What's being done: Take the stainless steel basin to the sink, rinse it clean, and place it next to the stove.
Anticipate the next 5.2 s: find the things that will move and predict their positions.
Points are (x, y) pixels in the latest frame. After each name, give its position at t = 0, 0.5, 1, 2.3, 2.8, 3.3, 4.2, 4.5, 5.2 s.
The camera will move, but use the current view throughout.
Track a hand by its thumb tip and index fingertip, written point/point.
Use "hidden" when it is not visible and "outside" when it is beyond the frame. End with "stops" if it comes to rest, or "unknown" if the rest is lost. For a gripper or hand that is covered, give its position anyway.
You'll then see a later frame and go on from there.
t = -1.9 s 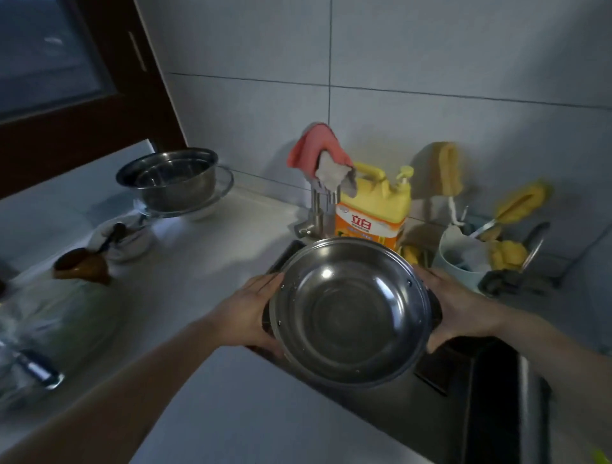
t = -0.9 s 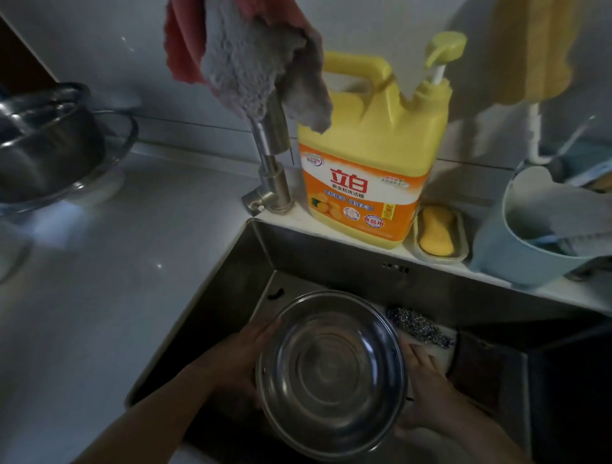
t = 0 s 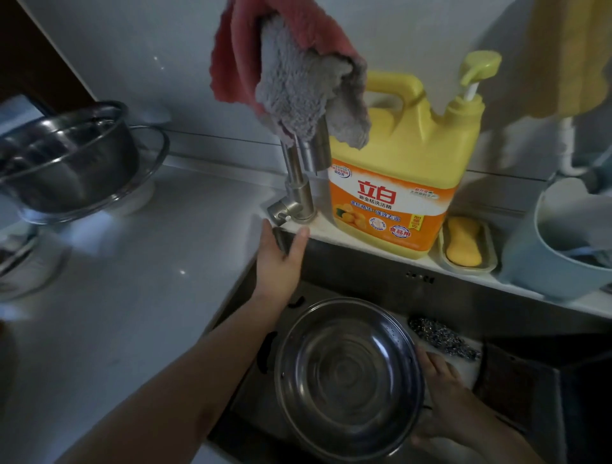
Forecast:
stainless steel basin with two black handles: (348, 379) (347, 378) (346, 377) (346, 376) (349, 383) (329, 369) (359, 369) (322, 332) (484, 276)
left hand: (306, 229)/(289, 217) (280, 211)/(283, 210) (277, 212)/(284, 213) (287, 397)/(301, 317) (280, 402)/(302, 314) (242, 373)/(277, 262) (244, 412)/(289, 276) (210, 370)/(243, 232) (306, 315)/(238, 239)
right hand: (402, 431)/(417, 336) (404, 440)/(416, 339) (404, 437)/(416, 338) (405, 434)/(416, 336) (409, 445)/(413, 337) (408, 454)/(411, 329) (490, 448)/(432, 286) (411, 445)/(436, 289) outside

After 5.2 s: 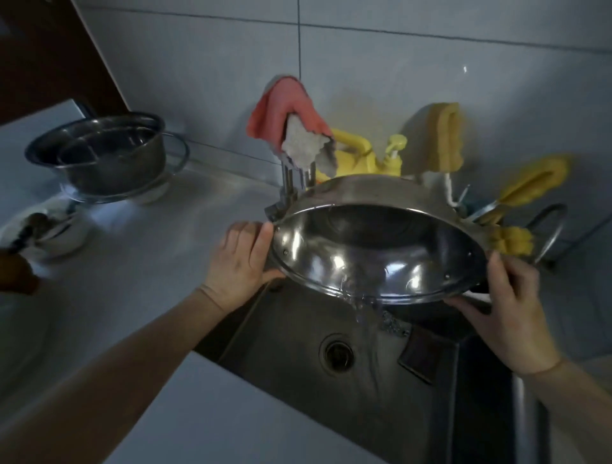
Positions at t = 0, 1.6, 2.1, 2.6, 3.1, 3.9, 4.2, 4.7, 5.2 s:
stainless steel basin with two black handles: (379, 243) (280, 276) (333, 288) (287, 296) (345, 279) (311, 268) (295, 262) (321, 255) (301, 259)
right hand: (453, 291)/(497, 242) (342, 332)/(353, 238) (411, 308)/(384, 208) (350, 351)/(363, 256) (414, 335)/(432, 253) (386, 323)/(384, 244) (364, 304)/(363, 229) (383, 300)/(387, 225) (368, 298)/(372, 225)

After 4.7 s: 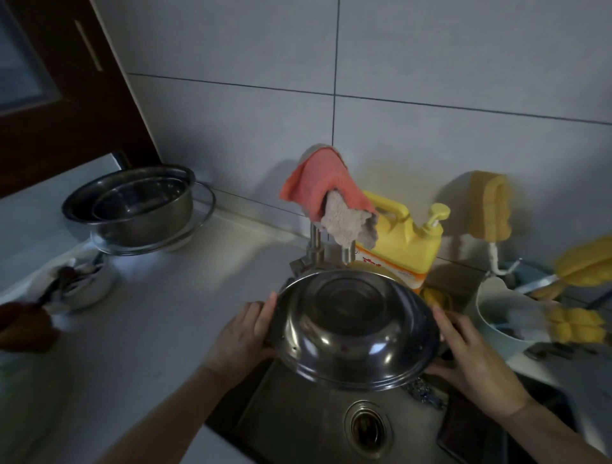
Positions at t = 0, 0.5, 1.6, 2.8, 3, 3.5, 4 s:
stainless steel basin with two black handles: (355, 327) (334, 331) (349, 340) (353, 336) (340, 352) (423, 372) (375, 336)
left hand: (284, 350)/(270, 292) (272, 355)/(252, 294) (283, 361)/(263, 302) (277, 370)/(266, 298) (273, 372)/(252, 316) (330, 384)/(323, 316) (298, 364)/(289, 295)
right hand: (425, 382)/(430, 298) (409, 380)/(413, 298) (428, 399)/(427, 306) (429, 397)/(426, 304) (421, 416)/(416, 319) (500, 414)/(500, 357) (446, 390)/(455, 302)

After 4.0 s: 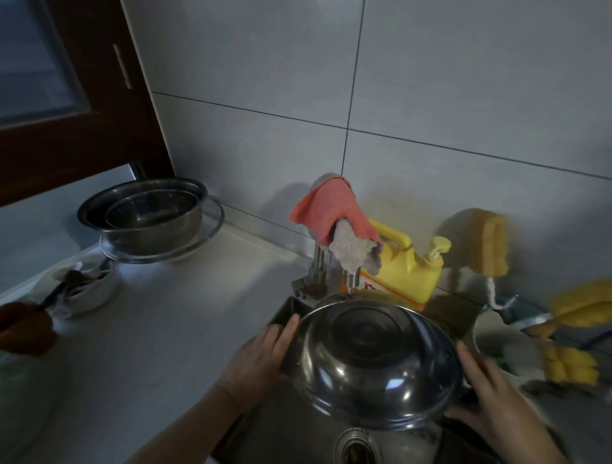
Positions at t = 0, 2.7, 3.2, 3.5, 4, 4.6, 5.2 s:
stainless steel basin with two black handles: (373, 362) (349, 371) (374, 423) (368, 408) (360, 385) (430, 364) (506, 265)
left hand: (295, 385)/(292, 314) (271, 382)/(297, 292) unknown
right hand: (441, 423)/(452, 333) (413, 446)/(416, 332) outside/(401, 385) unknown

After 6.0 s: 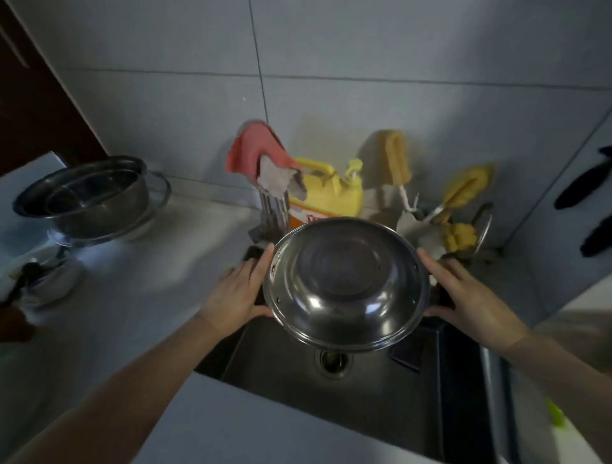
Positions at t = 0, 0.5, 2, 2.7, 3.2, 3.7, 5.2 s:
stainless steel basin with two black handles: (346, 284) (352, 348) (359, 370) (357, 369) (354, 367) (353, 366) (425, 62)
left hand: (280, 316)/(268, 242) (298, 354)/(303, 297) (278, 306)/(272, 289) (293, 273)/(278, 249) (303, 380)/(312, 321) (305, 378)/(312, 318) (290, 153)/(228, 31)
right hand: (424, 316)/(419, 248) (406, 378)/(405, 312) (409, 408)/(407, 337) (407, 408)/(409, 337) (402, 411)/(407, 338) (395, 408)/(407, 342) (501, 152)/outside

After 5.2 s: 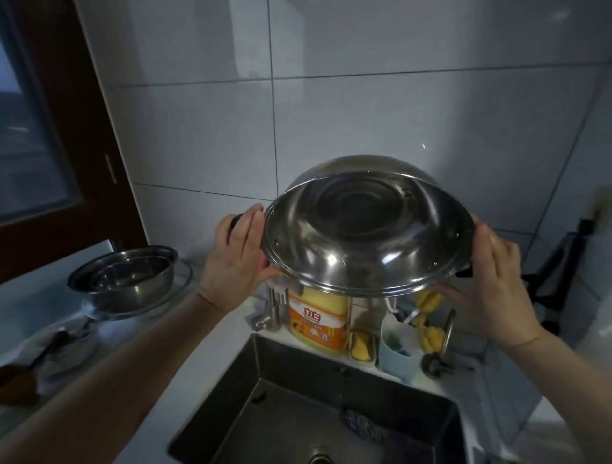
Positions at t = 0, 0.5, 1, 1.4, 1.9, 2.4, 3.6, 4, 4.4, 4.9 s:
stainless steel basin with two black handles: (367, 228) (356, 240) (346, 296) (348, 336) (377, 357) (490, 463) hidden hidden hidden hidden
left hand: (289, 267)/(261, 208) (285, 279)/(261, 217) (277, 321)/(297, 245) (273, 351)/(303, 281) (296, 356)/(342, 288) (373, 418)/(438, 342) unknown
right hand: (424, 278)/(476, 217) (414, 294)/(454, 227) (418, 344)/(401, 250) (426, 382)/(396, 296) (467, 428)/(456, 323) outside unknown

